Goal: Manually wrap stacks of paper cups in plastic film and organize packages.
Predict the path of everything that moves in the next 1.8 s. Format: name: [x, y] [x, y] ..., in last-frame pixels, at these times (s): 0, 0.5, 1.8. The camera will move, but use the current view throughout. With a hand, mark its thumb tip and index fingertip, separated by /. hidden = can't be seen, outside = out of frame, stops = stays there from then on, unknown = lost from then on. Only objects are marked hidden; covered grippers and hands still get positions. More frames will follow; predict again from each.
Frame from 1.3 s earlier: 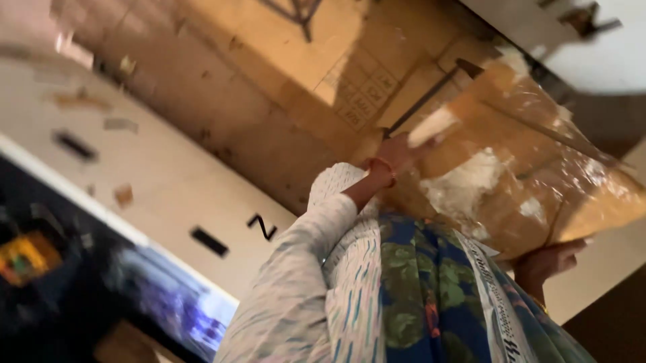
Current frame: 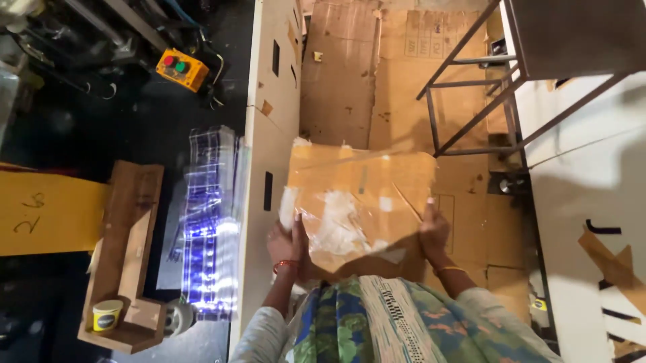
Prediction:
left hand: [301, 219]/[282, 221] [311, 239]/[290, 224] [317, 290]/[285, 288]
right hand: [431, 202]/[426, 221] [417, 206]/[415, 220] [428, 217]/[432, 214]

